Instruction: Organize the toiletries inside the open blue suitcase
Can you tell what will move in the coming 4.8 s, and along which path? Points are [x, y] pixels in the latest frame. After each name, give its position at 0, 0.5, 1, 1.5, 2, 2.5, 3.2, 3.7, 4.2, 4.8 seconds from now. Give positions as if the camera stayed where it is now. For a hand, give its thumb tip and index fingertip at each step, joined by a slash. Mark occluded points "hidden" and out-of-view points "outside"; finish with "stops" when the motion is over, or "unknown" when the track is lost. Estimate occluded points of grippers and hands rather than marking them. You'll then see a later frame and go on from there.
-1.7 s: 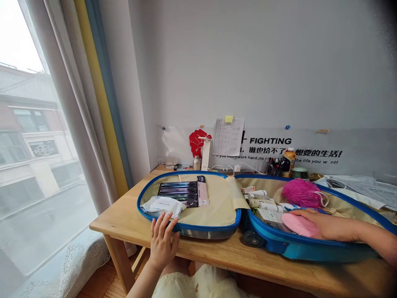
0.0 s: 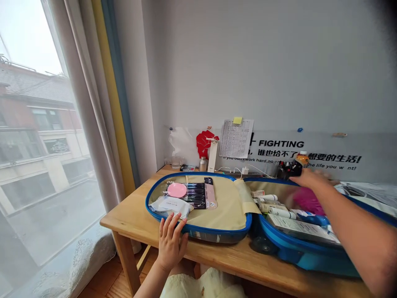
magenta bath pouf: [308, 199] [225, 187] [189, 181] [169, 178] [162, 189] stops
small white bottle: [283, 213] [283, 213] [283, 213] [283, 213] [283, 213] [283, 213] [282, 213] [279, 203] [206, 204] [202, 211]

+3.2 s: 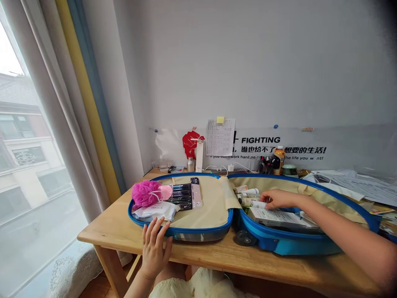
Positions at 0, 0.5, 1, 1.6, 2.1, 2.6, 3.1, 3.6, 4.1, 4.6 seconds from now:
small white bottle: [260, 204] [256, 196] [190, 204] [187, 211] [187, 211] [187, 211] hidden hidden hidden hidden
pack of cotton swabs: [309, 220] [309, 220] [309, 220] [319, 222] [324, 222] [267, 189] [181, 219] [184, 217] stops
right hand: [261, 204]/[262, 204] [260, 200]/[260, 197] [194, 207]/[196, 202] [218, 186]/[221, 189] [313, 215]/[306, 202] [258, 191]/[252, 184] [184, 229]/[184, 217] [189, 216]/[186, 212] [249, 198]/[246, 197] [245, 203]/[241, 198]

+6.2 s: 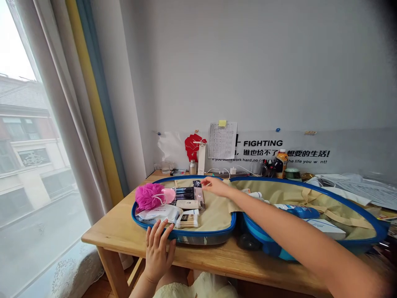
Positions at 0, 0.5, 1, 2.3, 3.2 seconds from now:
small clear bottle with white cap: hidden [249, 199] [249, 192] [186, 197] [186, 197]
right hand: [201, 186]/[201, 184] [248, 195]/[250, 194] [248, 192]/[250, 190] [222, 175]/[223, 173] [228, 177]/[226, 174]

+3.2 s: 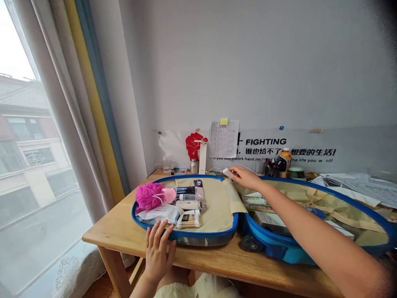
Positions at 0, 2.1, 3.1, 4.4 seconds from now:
pale pink tube with white cap: [229, 174] [188, 191] stops

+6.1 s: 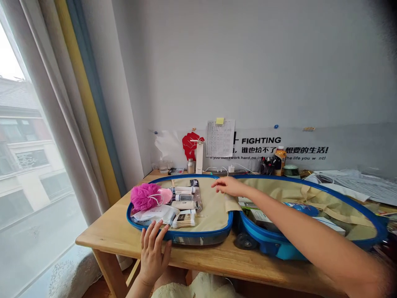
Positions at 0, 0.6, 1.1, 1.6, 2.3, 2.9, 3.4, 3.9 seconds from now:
white and pale green tube: [246, 200] [245, 198] [244, 198] [244, 176] [181, 181] [185, 183] stops
clear patterned tube with white cap: hidden hidden hidden hidden hidden [254, 206] [247, 204] [244, 180]
right hand: [215, 189]/[212, 189] [241, 194]/[241, 192] [244, 198]/[245, 196] [249, 184]/[245, 179] [186, 185]/[185, 179] [232, 176]/[233, 175] [241, 192]/[245, 194] [245, 182]/[244, 180]

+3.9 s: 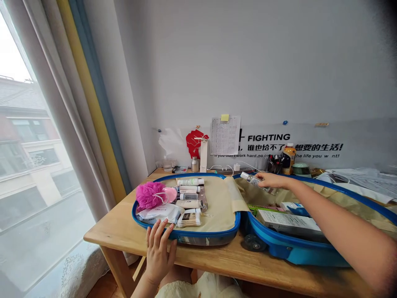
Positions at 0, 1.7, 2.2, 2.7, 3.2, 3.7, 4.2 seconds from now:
clear patterned tube with white cap: [251, 179] [176, 206] stops
slim green and pink package: [259, 209] [259, 209] [257, 206] [256, 203] [256, 176] [204, 200] [205, 185]
right hand: [252, 181]/[251, 179] [253, 191]/[256, 192] unknown

